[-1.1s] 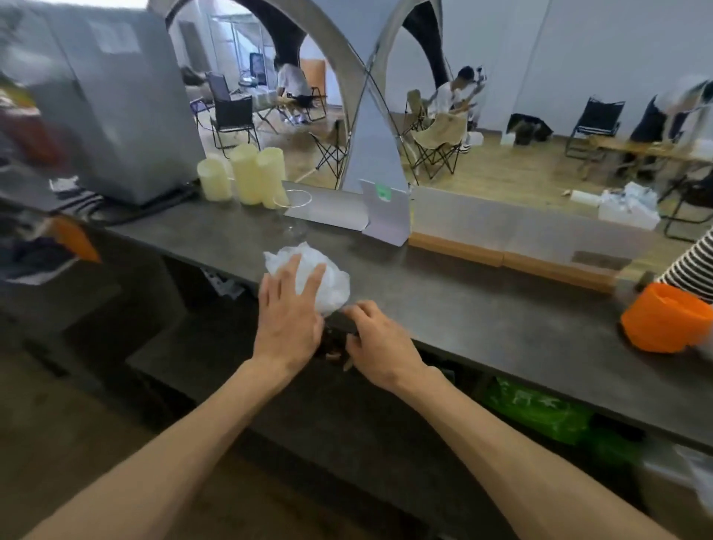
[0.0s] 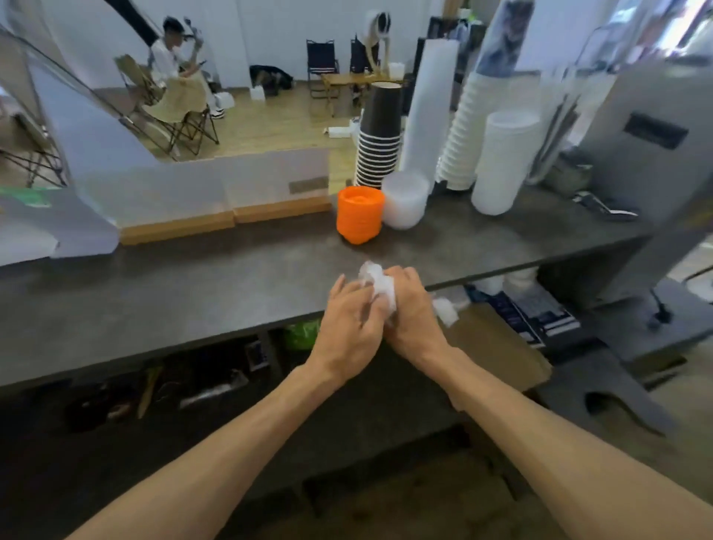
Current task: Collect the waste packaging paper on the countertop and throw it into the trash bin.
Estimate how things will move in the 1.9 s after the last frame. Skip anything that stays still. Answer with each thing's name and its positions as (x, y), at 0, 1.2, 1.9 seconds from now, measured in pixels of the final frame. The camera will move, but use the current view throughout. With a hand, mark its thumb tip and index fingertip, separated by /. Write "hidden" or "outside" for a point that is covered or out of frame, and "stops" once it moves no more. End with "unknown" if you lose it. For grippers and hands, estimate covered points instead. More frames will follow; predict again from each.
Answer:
crumpled white packaging paper: (379, 288) (603, 402) (641, 459)
left hand: (380, 296)/(384, 322) (598, 402)/(600, 401) (635, 466)/(636, 442)
right hand: (371, 301)/(379, 291) (627, 443)/(603, 414) (659, 507)/(636, 484)

